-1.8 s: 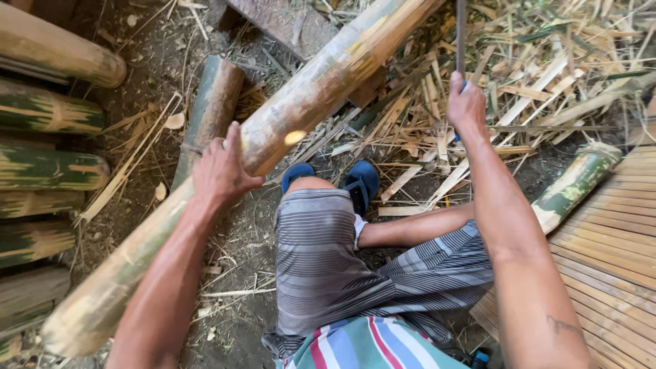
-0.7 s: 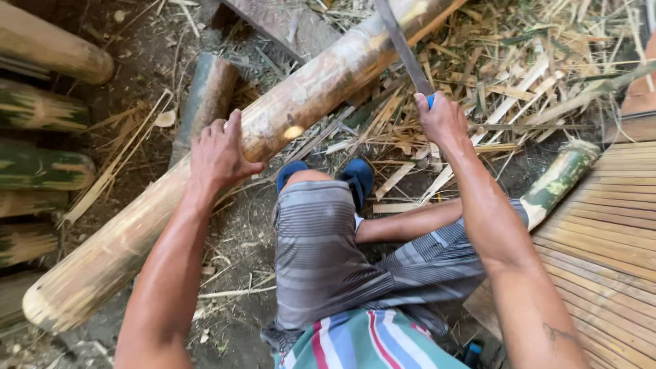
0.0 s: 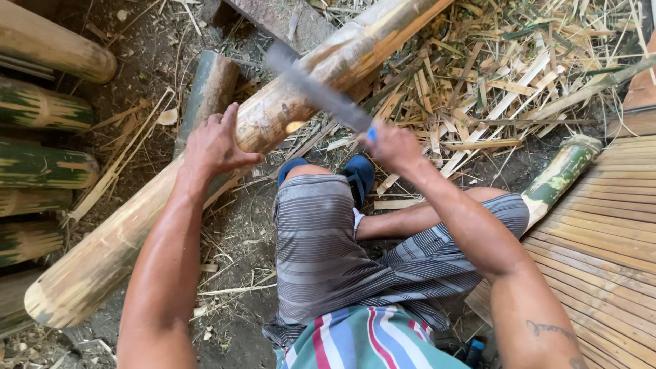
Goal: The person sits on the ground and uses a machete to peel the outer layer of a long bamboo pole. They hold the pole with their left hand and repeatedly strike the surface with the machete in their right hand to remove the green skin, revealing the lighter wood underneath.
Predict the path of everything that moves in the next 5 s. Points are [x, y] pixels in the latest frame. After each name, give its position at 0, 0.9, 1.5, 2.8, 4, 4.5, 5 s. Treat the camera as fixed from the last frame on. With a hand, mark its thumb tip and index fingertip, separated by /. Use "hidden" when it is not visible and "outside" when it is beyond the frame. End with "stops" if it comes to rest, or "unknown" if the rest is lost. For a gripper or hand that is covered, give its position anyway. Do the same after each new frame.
long bamboo pole: [264, 121] [260, 116] [264, 119] [276, 132] [265, 108] [263, 115] [264, 114]
machete with blue handle: [326, 97] [385, 59] [450, 47] [329, 120] [316, 90] [414, 49] [327, 109]
left hand: [260, 163]/[232, 104] [256, 156]/[229, 99] [264, 167]/[236, 109] [268, 174]/[248, 112] [254, 151]/[230, 105] [257, 150]/[232, 98] [258, 153]/[232, 88]
right hand: [366, 132]/[386, 129] [389, 116]/[403, 122] [438, 90]/[449, 101] [377, 145]/[395, 137] [356, 132]/[372, 126] [417, 88]/[426, 101] [383, 123]/[393, 125]

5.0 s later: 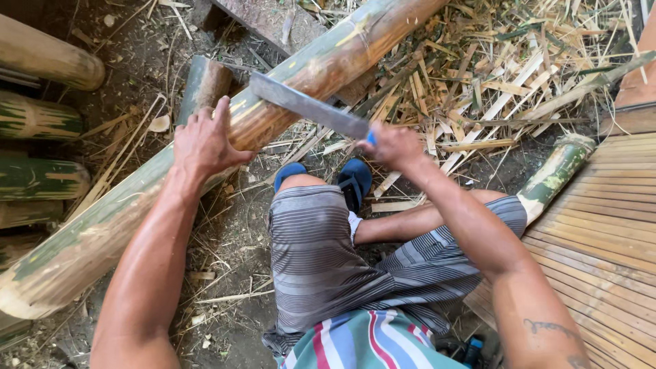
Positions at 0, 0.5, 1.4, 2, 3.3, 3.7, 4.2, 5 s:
long bamboo pole: [254, 118] [250, 115] [248, 116] [251, 115] [263, 133] [261, 133] [265, 133] [260, 129]
machete with blue handle: [318, 111] [455, 32] [417, 45] [441, 52] [343, 80] [365, 73] [355, 74] [445, 45]
left hand: [250, 158]/[220, 93] [250, 158]/[219, 96] [245, 155]/[213, 97] [249, 160]/[214, 99] [264, 175]/[232, 116] [265, 173]/[234, 114] [274, 174]/[237, 118] [265, 170]/[232, 112]
right hand: [375, 122]/[385, 124] [444, 64]/[443, 89] [418, 85]/[426, 100] [426, 94]/[424, 111] [372, 118]/[387, 119] [398, 112]/[410, 121] [389, 116]/[401, 121] [437, 94]/[436, 112]

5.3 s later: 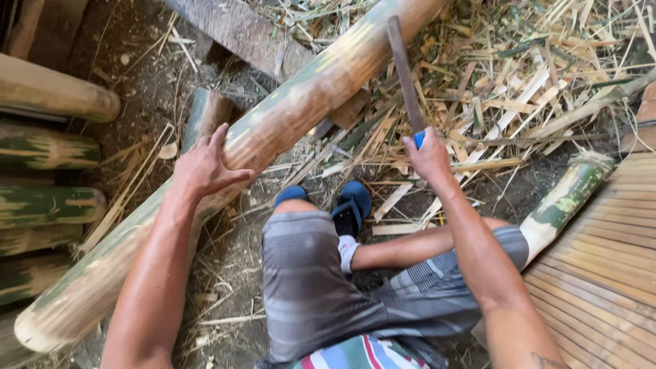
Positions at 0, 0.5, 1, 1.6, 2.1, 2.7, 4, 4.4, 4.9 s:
long bamboo pole: [254, 141] [260, 123] [240, 147] [249, 184] [257, 187] [258, 187] [255, 184] [253, 179] [248, 184]
machete with blue handle: [406, 82] [410, 80] [420, 99] [381, 103] [304, 159] [369, 82] [352, 108] [395, 71] [344, 111]
left hand: [253, 179]/[222, 123] [371, 92]/[354, 16] [348, 102]/[335, 37] [252, 218]/[228, 165] [269, 218]/[232, 173] [268, 218]/[234, 173] [257, 212]/[229, 167] [256, 210]/[232, 167] [248, 206]/[228, 165]
right hand: [404, 139]/[422, 141] [402, 139]/[416, 146] [417, 160]/[430, 163] [391, 161]/[410, 153] [346, 193]/[364, 164] [388, 124]/[406, 129] [373, 147]/[393, 147] [409, 113]/[427, 120] [365, 155]/[385, 155]

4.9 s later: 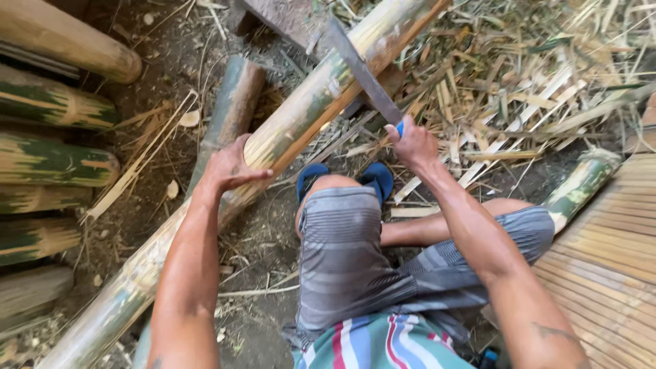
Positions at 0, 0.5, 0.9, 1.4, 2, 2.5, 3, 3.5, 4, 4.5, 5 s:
long bamboo pole: [269, 150] [266, 146] [262, 146] [278, 149] [276, 149] [277, 152] [279, 152] [278, 150] [279, 155] [287, 157] [287, 155]
machete with blue handle: [367, 80] [361, 65] [349, 73] [397, 53] [361, 50] [329, 106] [368, 93] [419, 40] [383, 54] [387, 83] [399, 63]
left hand: [269, 170]/[248, 129] [268, 171]/[250, 131] [264, 170]/[248, 129] [274, 180]/[259, 136] [278, 179]/[250, 130] [290, 181]/[252, 134] [286, 181]/[254, 137] [282, 182]/[252, 138] [283, 184]/[252, 141] [296, 191]/[260, 147] [299, 186]/[262, 150]
right hand: [386, 126]/[404, 128] [387, 110]/[402, 117] [381, 119]/[399, 121] [382, 104]/[394, 112] [335, 98]/[359, 97] [371, 141]/[390, 128] [398, 123]/[417, 120] [437, 93]/[445, 106] [405, 98]/[422, 101] [410, 113]/[430, 114] [426, 103]/[448, 108]

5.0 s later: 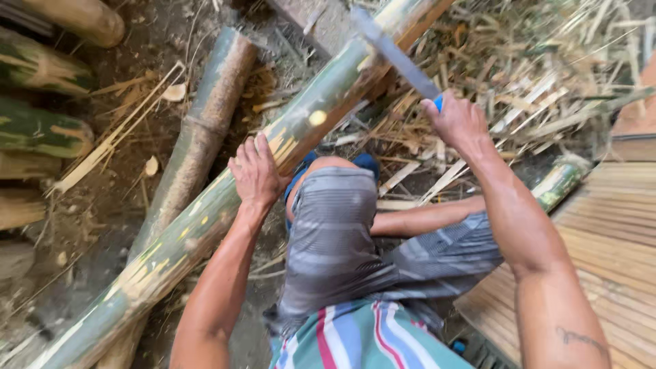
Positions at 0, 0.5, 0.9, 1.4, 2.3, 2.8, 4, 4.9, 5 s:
long bamboo pole: [283, 146] [283, 155] [289, 153] [277, 141] [269, 130] [266, 134] [262, 137] [277, 138] [275, 143]
machete with blue handle: [400, 62] [372, 70] [455, 30] [383, 50] [352, 83] [346, 83] [383, 61] [349, 92] [326, 137]
left hand: [293, 178]/[258, 138] [284, 181]/[258, 132] [283, 181]/[272, 134] [274, 165]/[265, 120] [278, 161]/[249, 110] [272, 160]/[245, 112] [269, 159]/[246, 113] [279, 168]/[253, 119] [281, 167]/[253, 117]
right hand: [424, 103]/[444, 109] [394, 116]/[411, 118] [444, 62]/[451, 80] [338, 105]/[360, 100] [384, 128]/[403, 125] [377, 126]/[397, 125] [403, 110]/[417, 116] [379, 136]/[397, 134] [369, 157]/[388, 142]

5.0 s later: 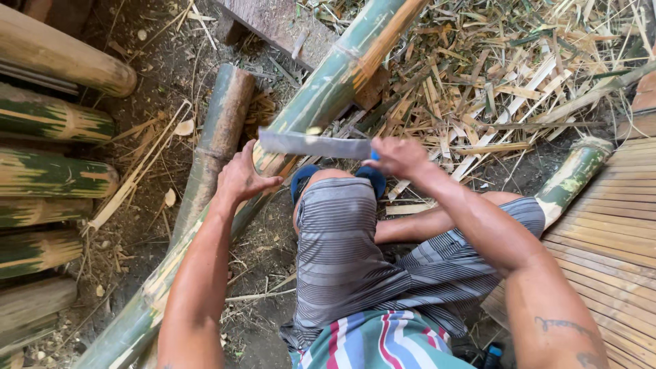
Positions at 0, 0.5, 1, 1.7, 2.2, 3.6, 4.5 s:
long bamboo pole: [273, 158] [280, 155] [276, 155] [277, 156] [276, 159] [278, 160] [260, 138]
machete with blue handle: [322, 147] [379, 74] [373, 69] [450, 38] [385, 55] [361, 69] [320, 91]
left hand: [280, 181]/[250, 136] [278, 186]/[251, 144] [283, 186]/[251, 143] [284, 189]/[251, 145] [284, 190]/[249, 147] [275, 183]/[266, 146] [271, 171]/[232, 125]
right hand: [366, 162]/[383, 145] [400, 116]/[419, 121] [398, 110]/[414, 115] [442, 73]/[451, 91] [406, 94]/[423, 106] [328, 122]/[336, 134] [356, 133]/[376, 127]

